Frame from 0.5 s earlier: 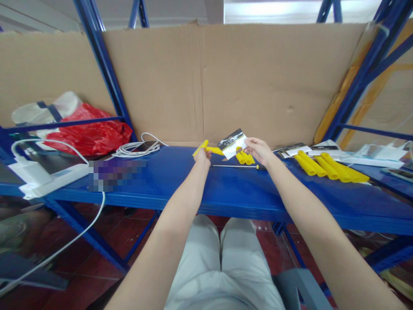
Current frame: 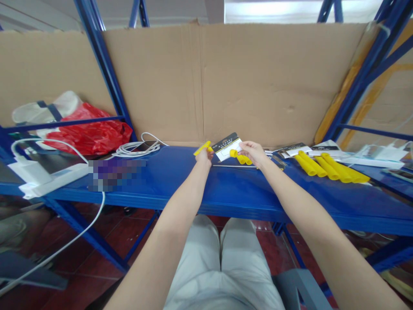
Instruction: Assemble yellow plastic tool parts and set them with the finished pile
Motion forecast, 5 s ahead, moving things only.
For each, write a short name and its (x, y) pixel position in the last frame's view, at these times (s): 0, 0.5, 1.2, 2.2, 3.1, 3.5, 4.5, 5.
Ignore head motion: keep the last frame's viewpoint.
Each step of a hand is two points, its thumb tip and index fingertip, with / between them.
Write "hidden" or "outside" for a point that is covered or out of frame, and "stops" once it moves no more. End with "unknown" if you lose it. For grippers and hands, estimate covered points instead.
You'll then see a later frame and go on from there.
yellow T-shaped scraper: (223, 152) (235, 154) (239, 158) (245, 162) (233, 156) (234, 156) (292, 160) (323, 162)
black and white packaging card: (226, 146) (226, 146) (228, 143) (229, 144) (222, 150) (224, 149) (308, 142) (310, 146)
right hand: (235, 142)/(239, 145) (234, 143)/(238, 145) (239, 145)/(240, 145) (241, 144)/(244, 143) (233, 160)/(226, 156) (234, 160)/(225, 156) (308, 151)/(308, 149) (291, 150)/(292, 148)

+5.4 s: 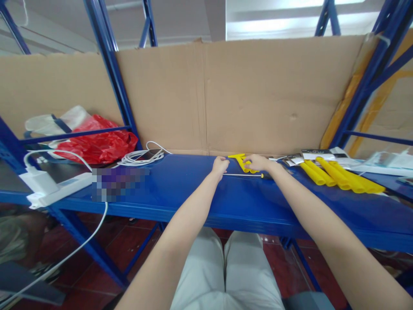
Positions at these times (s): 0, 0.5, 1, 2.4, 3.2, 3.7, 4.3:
yellow T-shaped scraper: (243, 164) (239, 164) (230, 166) (232, 162) (220, 172) stops
left hand: (229, 162)/(227, 158) (230, 166)/(231, 163) (232, 160)/(233, 163) (234, 164)/(234, 160) (232, 166)/(230, 164) (234, 168)/(232, 166) (236, 169)/(234, 166)
right hand: (246, 166)/(241, 163) (244, 165)/(238, 164) (232, 166)/(228, 164) (243, 157)/(241, 158) (260, 156)/(257, 157) (283, 168)/(290, 167) (285, 172)/(290, 169)

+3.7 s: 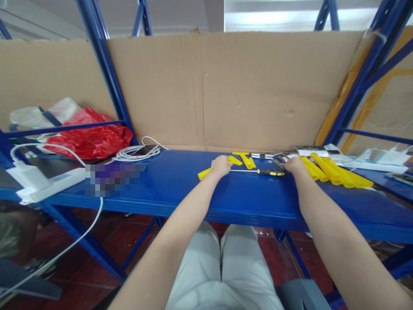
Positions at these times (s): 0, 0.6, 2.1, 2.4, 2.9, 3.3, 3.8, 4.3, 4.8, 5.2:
grey metal blade: (279, 164) (280, 164) (237, 159) (239, 157) (239, 156) (239, 156) (250, 163) stops
left hand: (231, 164)/(229, 162) (233, 165)/(231, 162) (232, 164)/(231, 160) (232, 164)/(231, 160) (233, 164)/(233, 158) (233, 163)/(239, 157) (241, 166)/(248, 160) stops
right hand: (278, 164)/(285, 164) (280, 168)/(285, 165) (238, 165)/(242, 166) (240, 164)/(245, 165) (239, 163)/(244, 165) (241, 162)/(244, 163) (245, 156)/(246, 158) (261, 156)/(257, 158) (256, 166)/(250, 167) (255, 167)/(256, 168)

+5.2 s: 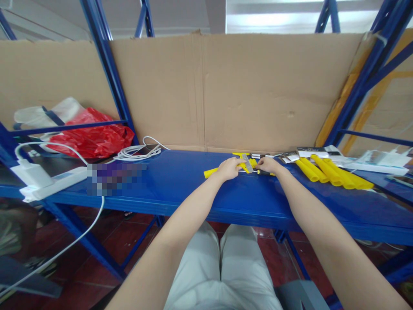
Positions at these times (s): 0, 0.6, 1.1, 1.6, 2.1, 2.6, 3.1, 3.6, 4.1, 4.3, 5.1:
yellow plastic clamp plate: (254, 163) (256, 162) (262, 157) (260, 159) (262, 158) (260, 157) (259, 148) (249, 153) (246, 159) stops
left hand: (239, 167)/(245, 162) (239, 167)/(245, 161) (240, 167)/(244, 161) (240, 167)/(245, 161) (240, 167)/(244, 161) (239, 167)/(244, 160) (237, 165)/(240, 154) (238, 166)/(240, 155) (239, 167)/(242, 155) (240, 167)/(241, 156) (239, 164)/(242, 161)
right hand: (255, 167)/(256, 169) (262, 164)/(260, 163) (269, 154)/(267, 154) (265, 151)/(263, 152) (263, 155)/(264, 152) (261, 160)/(258, 161) (253, 145)/(258, 150) (244, 148)/(253, 155) (240, 155)/(252, 159) stops

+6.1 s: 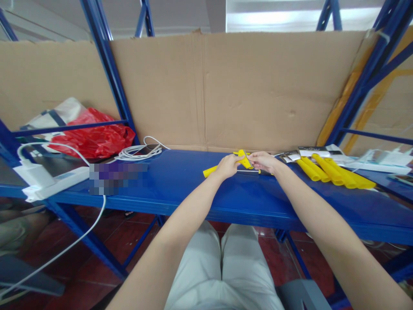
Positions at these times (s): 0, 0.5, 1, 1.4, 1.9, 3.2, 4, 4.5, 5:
black and yellow screwdriver: (259, 171) (259, 171) (259, 171) (261, 173) (245, 172) stops
right hand: (240, 155)/(250, 160) (240, 156)/(249, 159) (245, 160)/(249, 163) (267, 174)/(272, 174) (258, 163)/(261, 166) (267, 166)/(269, 167) (247, 157)/(246, 159) (248, 154)/(249, 151) (242, 157)/(245, 160)

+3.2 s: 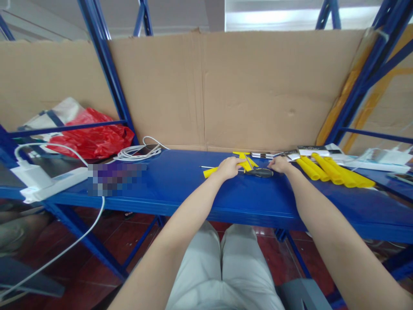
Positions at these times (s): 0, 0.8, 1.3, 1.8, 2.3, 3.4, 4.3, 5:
yellow plastic clamp plate: (245, 162) (249, 165) (249, 164) (246, 160) (244, 157) (232, 152) stops
left hand: (239, 166)/(245, 160) (242, 168)/(248, 164) (242, 166)/(248, 163) (240, 165)/(243, 155) (238, 163)/(240, 151) (235, 159)/(235, 156) stops
right hand: (267, 165)/(268, 167) (246, 156)/(246, 159) (247, 154)/(248, 150) (242, 157)/(245, 159) (251, 151)/(249, 154) (274, 164)/(271, 162) (272, 164)/(271, 165) (264, 153)/(262, 156)

